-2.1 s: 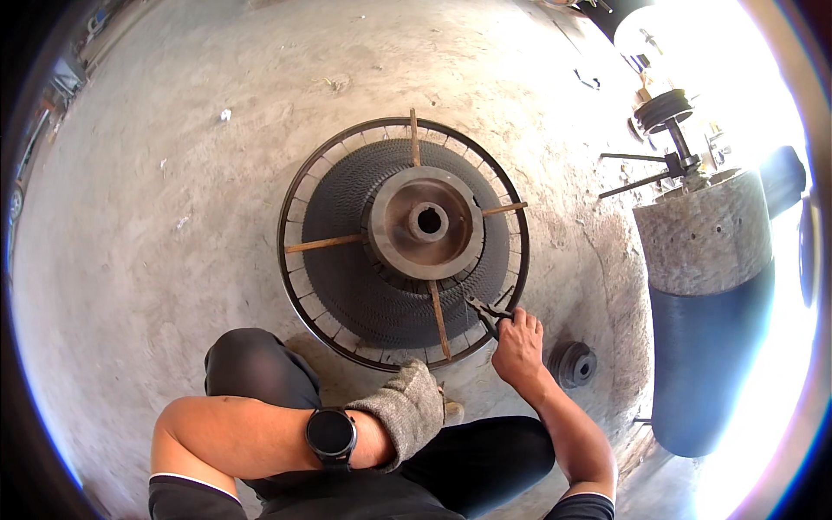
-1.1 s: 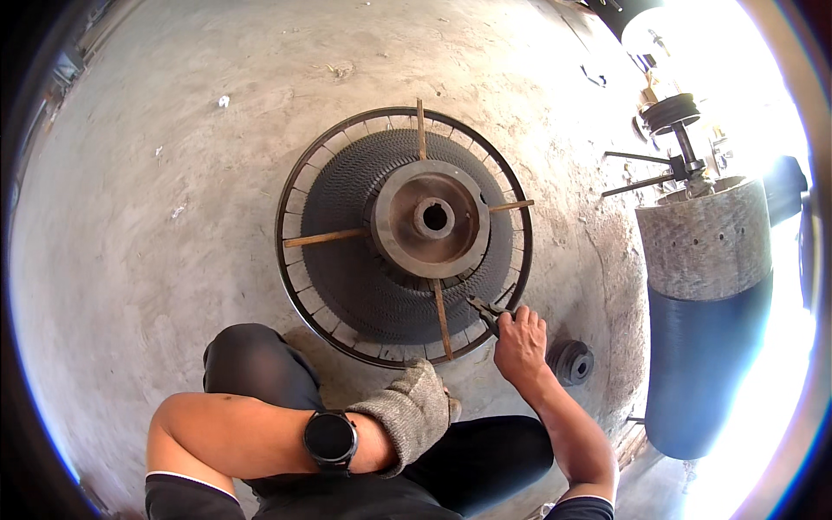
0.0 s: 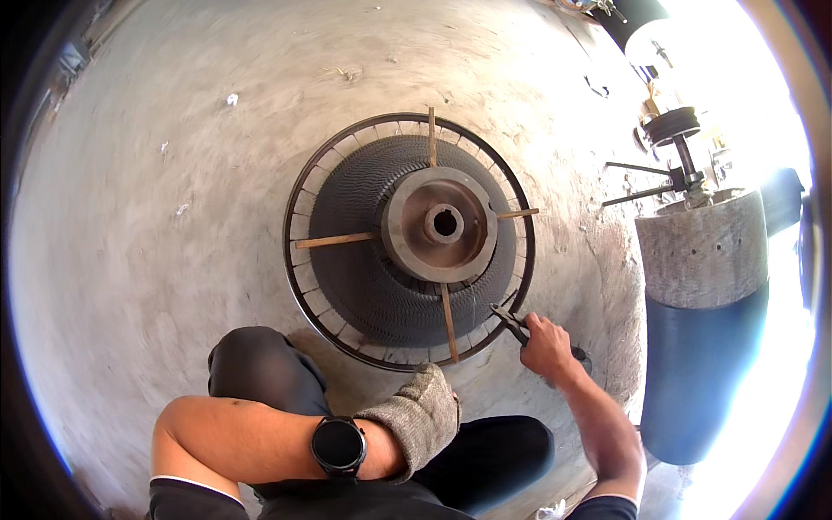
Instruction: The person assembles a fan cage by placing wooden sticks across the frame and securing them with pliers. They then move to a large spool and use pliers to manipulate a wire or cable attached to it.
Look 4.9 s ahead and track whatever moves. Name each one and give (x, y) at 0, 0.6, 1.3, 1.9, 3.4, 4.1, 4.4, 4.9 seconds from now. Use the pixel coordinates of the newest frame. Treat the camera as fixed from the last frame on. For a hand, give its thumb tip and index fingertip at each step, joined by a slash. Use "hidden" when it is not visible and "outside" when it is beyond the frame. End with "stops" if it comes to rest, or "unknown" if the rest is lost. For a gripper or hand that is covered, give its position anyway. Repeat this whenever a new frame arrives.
black-handled pliers: (511, 322) (499, 322) (502, 334) (500, 356) (491, 297) (529, 307) (534, 341) (532, 351)
short thin tie wire: (478, 299) (476, 300) hidden hidden (468, 280) (498, 276) (501, 299) (502, 307)
left hand: (435, 420)/(433, 408) (437, 418)/(435, 404) (422, 420)/(429, 405) (429, 415)/(452, 401) (424, 434)/(443, 418) (438, 413)/(439, 398) (424, 393)/(445, 383) (412, 380)/(443, 363)
right hand: (528, 343)/(531, 327) (514, 344)/(512, 333) (518, 357)/(518, 350) (516, 374)/(516, 369) (516, 318)/(513, 308) (541, 339)/(542, 324) (545, 365)/(546, 353) (540, 374)/(544, 362)

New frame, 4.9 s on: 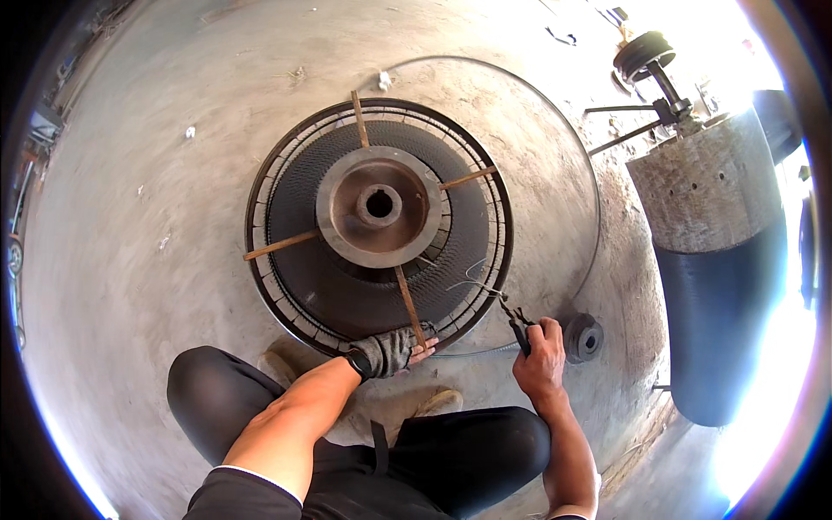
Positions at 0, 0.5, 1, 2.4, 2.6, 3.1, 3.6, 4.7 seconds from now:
black-handled pliers: (517, 325) (560, 472) hidden hidden hidden hidden hidden hidden
long serrated metal wire strip: (599, 221) (599, 221) (599, 221) (600, 287) (603, 294) (589, 295) (594, 297) (605, 301)
left hand: (406, 370)/(434, 348) (406, 350)/(427, 341) (415, 354)/(429, 345) (321, 350)/(342, 346) (318, 347)/(327, 341) (247, 301)/(240, 300) (275, 347)/(273, 344) (302, 353)/(297, 352)
right hand: (532, 349)/(532, 335) (542, 478)/(549, 475) (494, 422)/(503, 418) (434, 394)/(436, 388) (421, 398)/(429, 391) (411, 391)/(425, 384) (461, 398)/(463, 393) (498, 401)/(507, 391)

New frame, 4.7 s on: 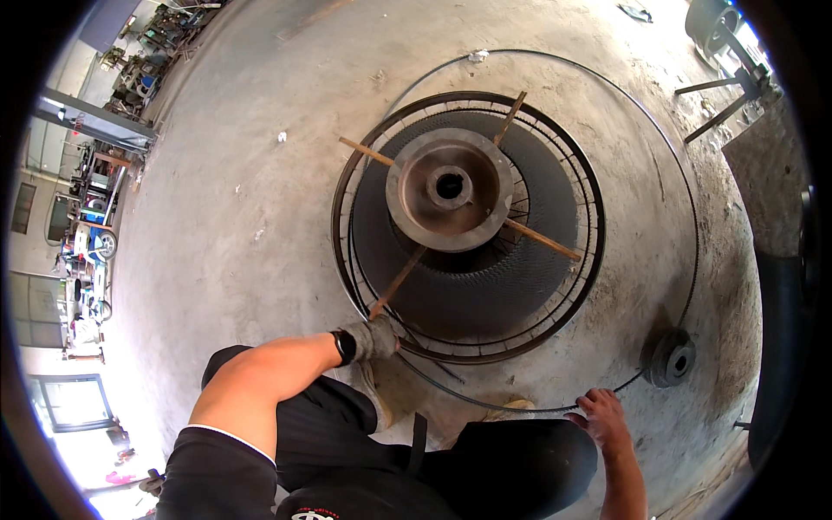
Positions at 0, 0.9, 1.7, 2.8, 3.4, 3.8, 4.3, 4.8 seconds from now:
long serrated metal wire strip: (686, 309) (671, 302) (650, 318) (635, 322) (649, 316) (648, 314) (642, 317) (642, 328)
left hand: (387, 344)/(382, 342) (388, 354)/(389, 349) (344, 298)/(341, 288) (324, 275)/(327, 257) (349, 338)/(364, 313) (332, 312)/(346, 293) (347, 324)/(352, 305) (337, 302)/(339, 294)
right hand: (571, 418)/(582, 409) (566, 391)/(566, 391) (559, 404)/(559, 401) (554, 400)/(553, 397) (568, 397)/(567, 394) (559, 406)/(560, 404) (562, 395)/(562, 393) (558, 403)/(558, 402)

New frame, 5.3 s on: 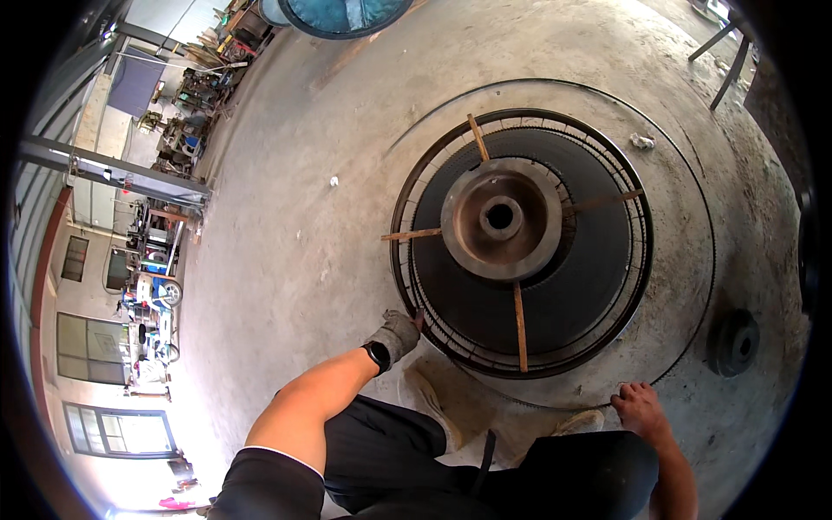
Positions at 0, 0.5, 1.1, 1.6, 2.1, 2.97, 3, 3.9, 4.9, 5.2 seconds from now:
long serrated metal wire strip: (706, 312) (741, 295) (738, 299) (721, 286) (721, 286) (712, 280) (709, 282) (714, 274) (712, 399) (707, 431)
left hand: (413, 330)/(416, 314) (431, 344)/(424, 333) (436, 337)/(425, 314) (400, 300)/(374, 284) (431, 322)/(426, 333) (415, 299)/(407, 305) (413, 297)/(405, 301) (438, 329)/(437, 332) (414, 308)/(409, 314) (409, 298)/(404, 304)
right hand: (621, 409)/(618, 405) (646, 407)/(644, 403) (648, 405)/(648, 401) (620, 410)/(618, 406) (623, 401)/(622, 397) (622, 398)/(618, 394) (619, 397)/(615, 393) (601, 394)/(602, 391) (663, 430)/(664, 421) (638, 456)/(637, 446)

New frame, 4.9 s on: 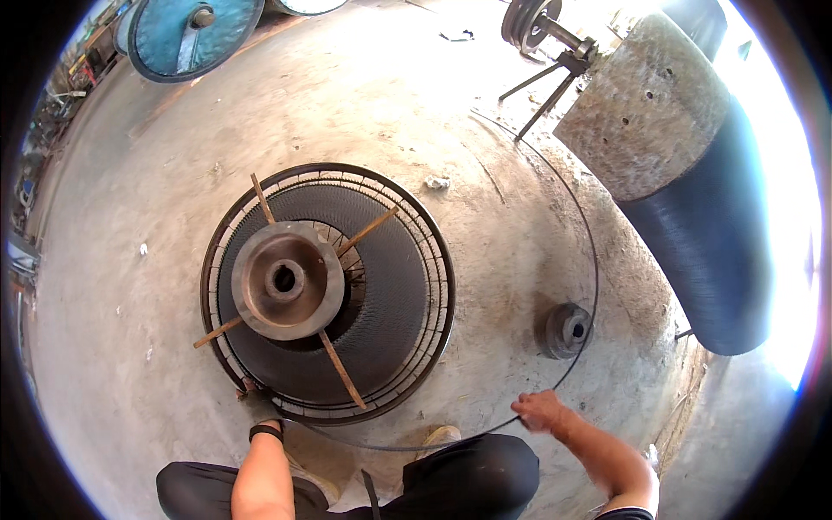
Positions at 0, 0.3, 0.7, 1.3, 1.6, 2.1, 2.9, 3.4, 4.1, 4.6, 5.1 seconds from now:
long serrated metal wire strip: (562, 380) (571, 404) (566, 398) (551, 408) (532, 378) (545, 366) (559, 386) (548, 349) (573, 360) (545, 351) (533, 335)
left hand: (240, 377)/(238, 383) (232, 368)/(230, 373) (230, 359)/(231, 361) (221, 342)/(226, 346) (220, 341)/(225, 344) (223, 341)/(226, 346) (221, 346)/(226, 349) (224, 351)/(227, 355) (230, 366)/(234, 367) (226, 363)/(230, 369) (230, 377)/(236, 375)
right hand: (524, 419)/(521, 412) (511, 446)/(506, 439) (509, 449)/(507, 443) (497, 447)/(490, 442) (506, 408)/(499, 403) (550, 363)/(550, 358) (563, 380)/(564, 376) (570, 323)/(567, 317) (587, 342)/(586, 336) (578, 315)/(576, 312) (563, 286)/(559, 283)

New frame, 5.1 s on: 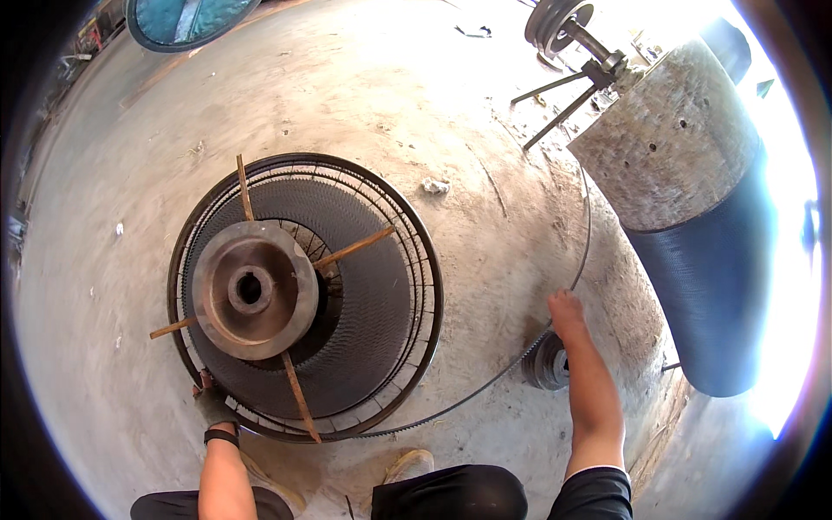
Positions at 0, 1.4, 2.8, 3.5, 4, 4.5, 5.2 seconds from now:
spoked wheel spool with wire coil, wooden sticks and metal hub: (304, 298) (297, 295) (292, 292) (289, 290) (299, 297) stops
long serrated metal wire strip: (520, 359) (490, 392) (498, 364) (490, 380) (482, 391) (501, 380) (501, 380)
small dark metal pulley: (547, 361) (555, 355) (566, 315) stops
left hand: (197, 373)/(205, 370) (199, 370)/(215, 369) (202, 378)/(217, 369) (200, 378)/(219, 370) (207, 386)/(219, 392) (201, 376)/(185, 376) (72, 294)/(66, 286)
right hand: (558, 311)/(554, 307) (591, 339)/(580, 348) (578, 273)/(570, 291) (530, 365)/(543, 361) (505, 367)/(497, 367) (519, 372)/(527, 368) (500, 411)/(503, 412)

